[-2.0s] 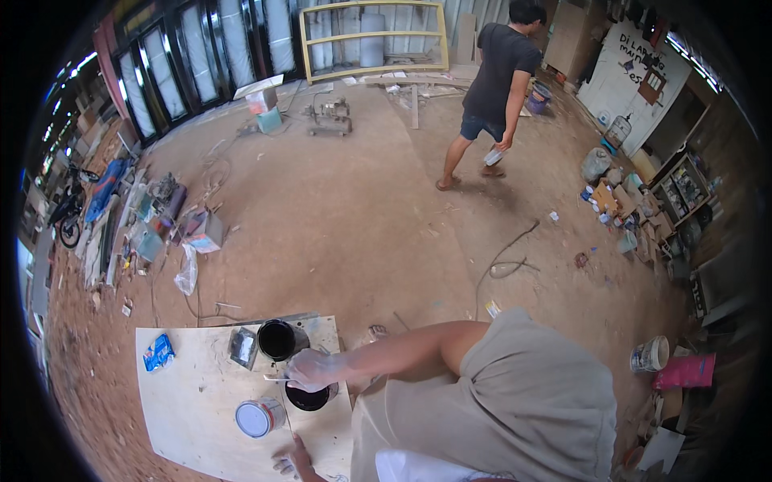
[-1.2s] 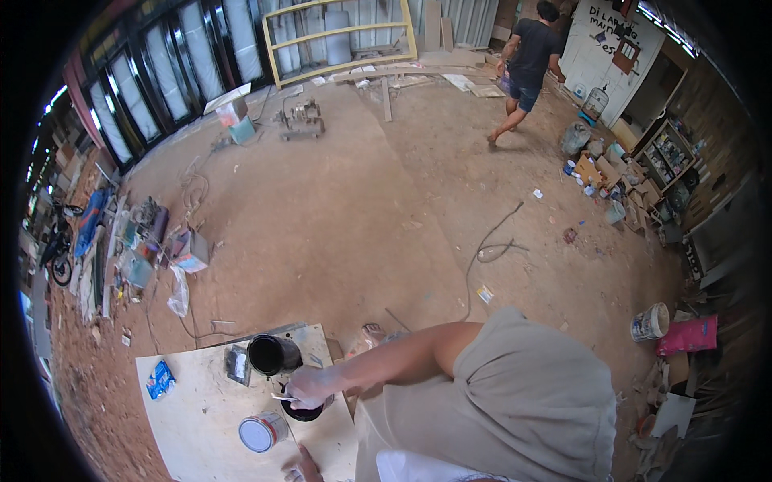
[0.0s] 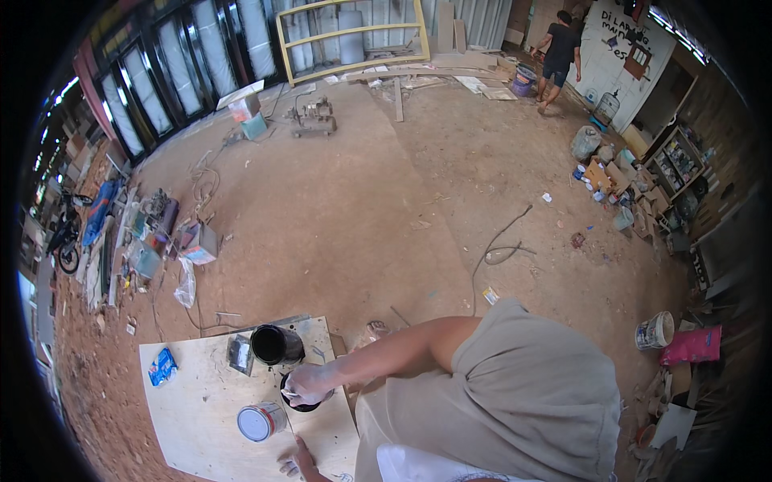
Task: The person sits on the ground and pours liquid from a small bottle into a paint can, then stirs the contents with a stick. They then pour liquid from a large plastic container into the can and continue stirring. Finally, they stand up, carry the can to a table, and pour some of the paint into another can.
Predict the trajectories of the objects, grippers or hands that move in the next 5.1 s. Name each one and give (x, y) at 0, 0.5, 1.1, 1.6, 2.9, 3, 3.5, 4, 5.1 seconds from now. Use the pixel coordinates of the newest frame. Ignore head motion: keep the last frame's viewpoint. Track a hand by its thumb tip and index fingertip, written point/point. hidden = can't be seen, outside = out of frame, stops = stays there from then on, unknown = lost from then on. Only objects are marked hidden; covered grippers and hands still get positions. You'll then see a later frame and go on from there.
stirring stick: (291, 393) (286, 395) (276, 388) (278, 383) (288, 358) (292, 365) (291, 388) (289, 389) (288, 383)
right hand: (294, 402)/(299, 395) (292, 403)/(298, 395) (285, 392)/(294, 384) (289, 392)/(294, 383) (288, 383)/(296, 368) (289, 393)/(299, 381) (298, 398)/(300, 387) (294, 400)/(300, 387) (291, 391)/(294, 383)

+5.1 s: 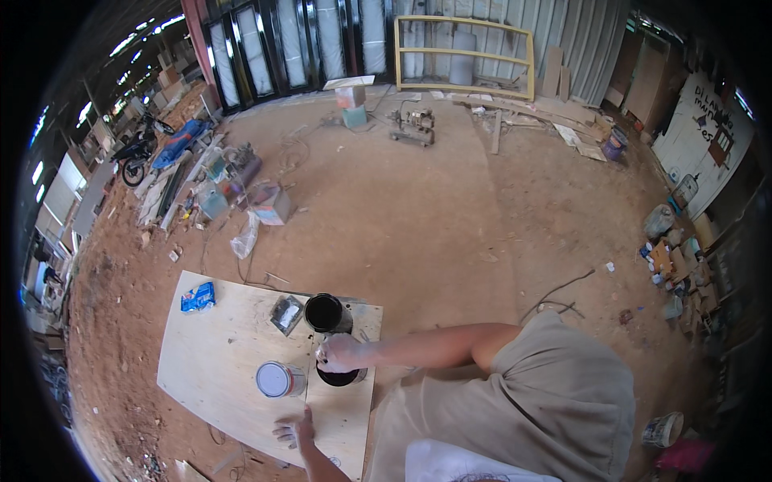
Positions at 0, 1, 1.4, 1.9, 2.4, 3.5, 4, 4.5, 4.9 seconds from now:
stirring stick: (322, 357) (325, 359) (326, 355) (323, 359) (321, 354) (324, 362) (322, 365) (321, 356) (341, 340)
right hand: (323, 364)/(328, 358) (327, 369)/(333, 362) (328, 371)/(329, 364) (328, 368)/(331, 363) (329, 362)/(334, 358) (327, 370)/(331, 367) (327, 372)/(330, 366) (330, 364)/(333, 361) (336, 357)/(343, 352)

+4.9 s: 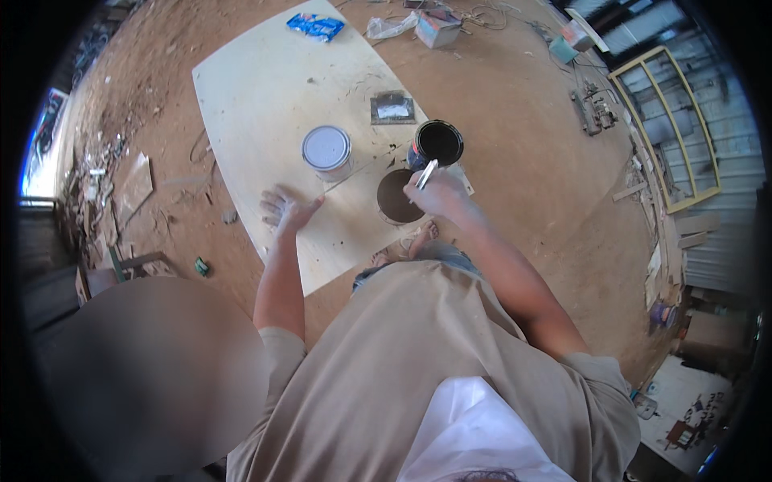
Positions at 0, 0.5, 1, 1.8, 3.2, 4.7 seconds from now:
stirring stick: (425, 178) (431, 167) (422, 173) (389, 165) (428, 176) (436, 167)
right hand: (405, 186)/(412, 188) (408, 175)/(418, 182) (398, 177)/(408, 180) (380, 167)/(391, 175) (403, 181)/(417, 188) (410, 166)/(419, 169)

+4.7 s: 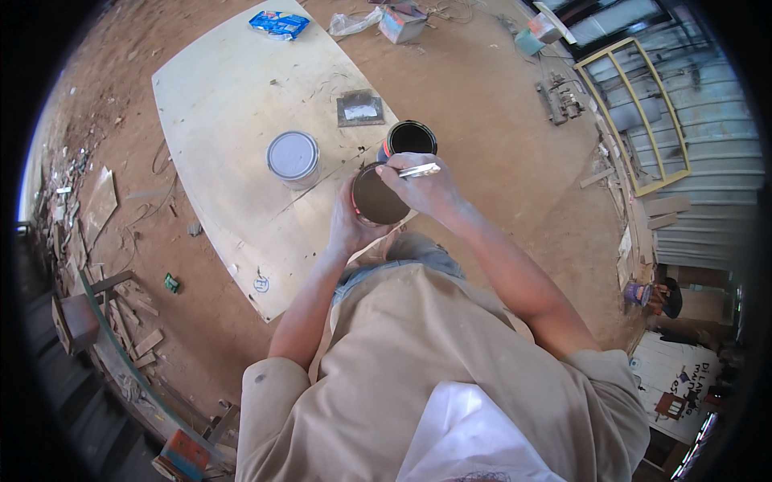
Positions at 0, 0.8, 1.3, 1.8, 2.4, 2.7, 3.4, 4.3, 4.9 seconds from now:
stirring stick: (410, 172) (471, 104) (490, 104) (471, 105) (457, 104) (441, 110) (416, 115) (411, 111) (410, 103)
open red paint can: (379, 196) (386, 165) (392, 157) (397, 152) (395, 149) (396, 147) (399, 146) (377, 164) (302, 206)
left hand: (394, 223)/(354, 174) (391, 197)/(344, 147) (388, 191)/(354, 139) (385, 189)/(359, 131) (378, 190)/(358, 129) (376, 188)/(360, 127) (378, 186)/(363, 125) (383, 194)/(335, 159) (331, 214)/(274, 220)
right hand: (383, 172)/(392, 175) (455, 89)/(456, 108) (487, 87)/(481, 103) (461, 93)/(461, 106) (436, 104)/(438, 111) (421, 112)/(425, 118) (401, 121)/(412, 125) (388, 128)/(406, 125) (401, 173)/(393, 113)

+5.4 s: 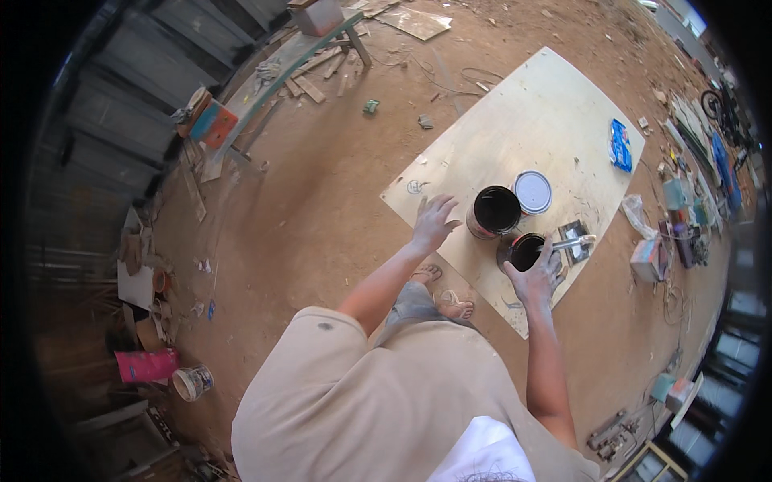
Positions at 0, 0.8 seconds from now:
open dark blue paint can: (523, 253) (505, 211)
left hand: (458, 224)/(454, 203) (398, 260)/(392, 254)
right hand: (507, 265)/(552, 234) (487, 376)/(495, 377)

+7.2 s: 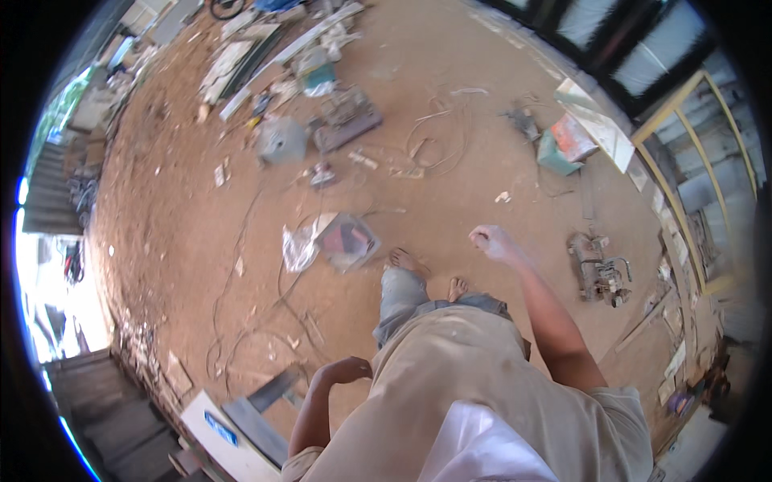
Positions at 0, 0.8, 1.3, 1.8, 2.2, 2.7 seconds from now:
left hand: (369, 373)/(371, 376) (355, 200)/(360, 202) (375, 335)/(380, 348) (459, 273)/(469, 284) (451, 257)/(460, 269) (485, 238)/(505, 250)
right hand: (474, 237)/(473, 235) (585, 360)/(584, 364) (346, 132)/(352, 131) (331, 147)/(343, 137) (327, 134)/(336, 128) (332, 118)/(338, 113)

